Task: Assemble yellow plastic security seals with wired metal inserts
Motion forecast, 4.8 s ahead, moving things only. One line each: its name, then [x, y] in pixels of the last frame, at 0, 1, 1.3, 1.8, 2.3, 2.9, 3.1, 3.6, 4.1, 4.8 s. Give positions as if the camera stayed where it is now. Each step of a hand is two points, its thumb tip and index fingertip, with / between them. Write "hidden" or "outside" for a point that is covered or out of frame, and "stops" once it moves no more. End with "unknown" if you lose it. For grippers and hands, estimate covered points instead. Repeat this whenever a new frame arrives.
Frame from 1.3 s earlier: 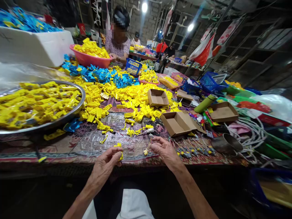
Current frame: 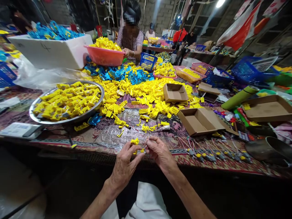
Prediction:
yellow plastic seal housing: [136, 147] [131, 146] [130, 148] [132, 154] [133, 155] [133, 157] stops
wired metal insert: [146, 150] [135, 150] hidden hidden hidden hidden hidden hidden hidden hidden
left hand: [142, 154]/[143, 150] [134, 145]/[134, 148] [135, 148]/[134, 152] [131, 151]/[134, 145] [131, 149]/[135, 146] [132, 150]/[136, 146] [132, 150]/[136, 147] [132, 150]/[136, 148] stops
right hand: [148, 142]/[150, 139] [139, 148]/[137, 147] [136, 147]/[135, 150] [137, 145]/[138, 149] [135, 146]/[136, 149] [137, 149]/[135, 151] stops

